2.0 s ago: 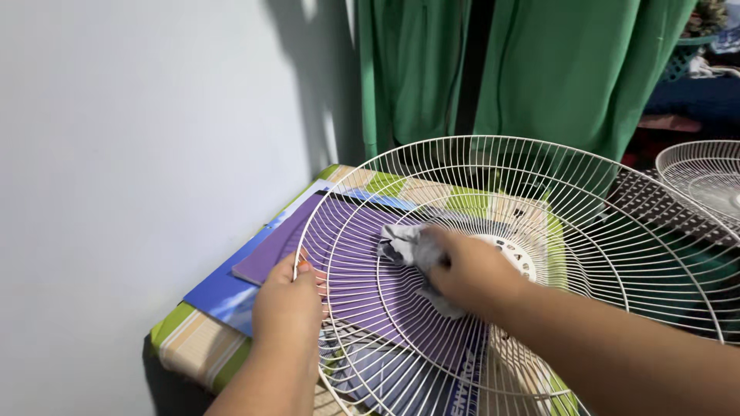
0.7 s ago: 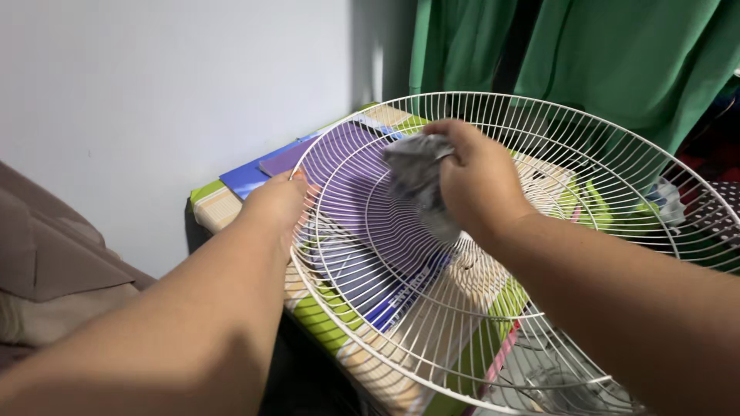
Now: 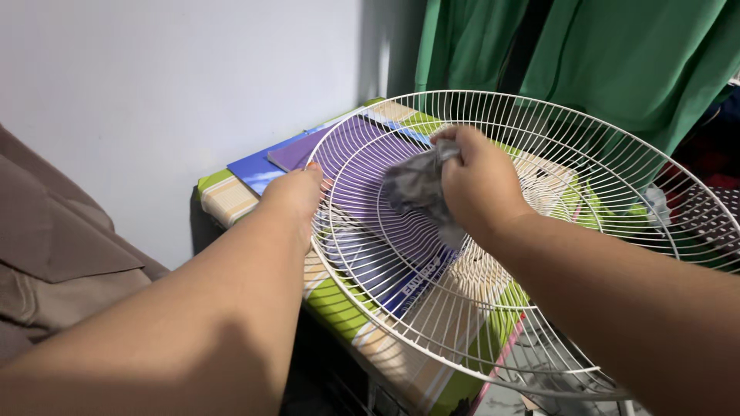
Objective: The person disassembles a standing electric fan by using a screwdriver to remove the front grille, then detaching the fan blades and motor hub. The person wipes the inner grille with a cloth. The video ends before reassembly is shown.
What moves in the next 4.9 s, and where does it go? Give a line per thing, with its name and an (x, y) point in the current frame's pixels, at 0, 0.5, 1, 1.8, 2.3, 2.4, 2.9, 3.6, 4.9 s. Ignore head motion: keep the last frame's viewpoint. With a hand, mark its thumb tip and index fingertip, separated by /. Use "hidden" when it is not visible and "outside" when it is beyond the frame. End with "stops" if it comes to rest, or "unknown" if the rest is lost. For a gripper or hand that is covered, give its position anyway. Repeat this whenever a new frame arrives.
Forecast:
white wire fan grille: (493, 215) (500, 216) (501, 218) (503, 210) (497, 204) (500, 204) (526, 218) (526, 220) (535, 223)
gray cleaning cloth: (422, 188) (371, 220) (366, 222) (421, 208) (407, 197) (408, 194) (426, 228) (423, 236) (469, 206)
left hand: (316, 164)/(328, 172) (327, 166)/(310, 142) (331, 186)/(315, 153) (344, 188)/(354, 197) (351, 186)/(359, 198) (350, 185)/(358, 197) (357, 181)/(359, 194) (349, 188)/(353, 183) (364, 185)/(361, 181)
right hand: (433, 170)/(418, 155) (399, 213)/(377, 209) (402, 230)/(389, 217) (437, 217)/(415, 198) (429, 227)/(419, 192) (431, 227)/(422, 193) (462, 252)/(432, 236) (450, 235)/(420, 219) (483, 234)/(468, 213)

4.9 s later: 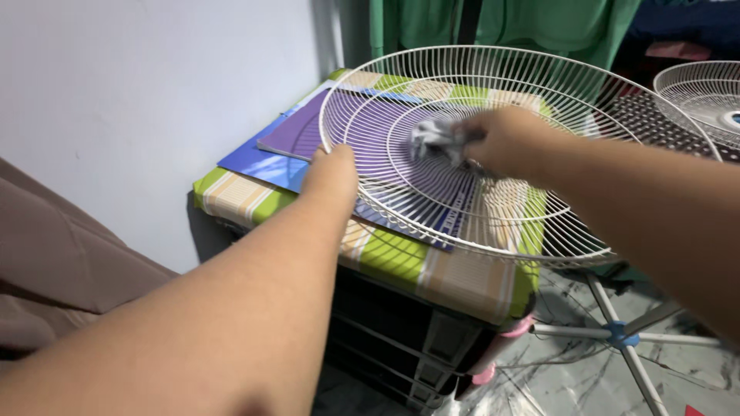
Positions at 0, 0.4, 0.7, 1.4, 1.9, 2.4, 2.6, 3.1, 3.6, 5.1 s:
white wire fan grille: (498, 144) (490, 147) (488, 150) (484, 149) (483, 153) (482, 155) (482, 153) (475, 154) (482, 155) (475, 163)
gray cleaning cloth: (439, 142) (404, 174) (387, 176) (415, 216) (378, 174) (404, 158) (377, 205) (374, 207) (384, 170) (419, 188)
left hand: (339, 147)/(333, 148) (334, 154)/(327, 151) (332, 156)/(328, 152) (332, 152)/(327, 150) (328, 154)/(323, 153) (329, 158)/(324, 156) (326, 158)/(320, 156) (320, 156)/(317, 159) (327, 156)/(321, 158) (324, 190)/(315, 208)
right hand: (457, 162)/(440, 149) (431, 180)/(418, 179) (411, 196)/(402, 186) (400, 182)/(399, 186) (396, 194)/(370, 184) (429, 179)/(408, 176) (384, 188)/(363, 188) (384, 192)/(355, 180) (426, 185)/(394, 182) (427, 182)/(420, 181)

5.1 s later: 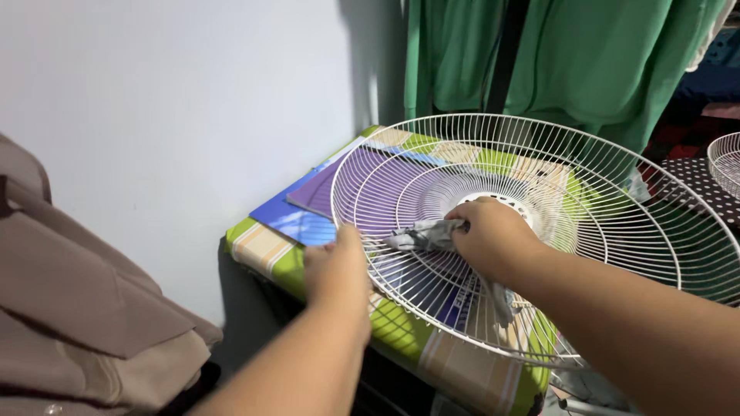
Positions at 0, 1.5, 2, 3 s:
gray cleaning cloth: (442, 239) (461, 260) (437, 240) (382, 263)
left hand: (345, 231)/(335, 245) (342, 215)/(349, 215) (339, 214)/(355, 223) (334, 206)/(347, 218)
right hand: (450, 234)/(444, 231) (439, 237)/(431, 232) (440, 241)/(430, 217) (400, 271)/(365, 262)

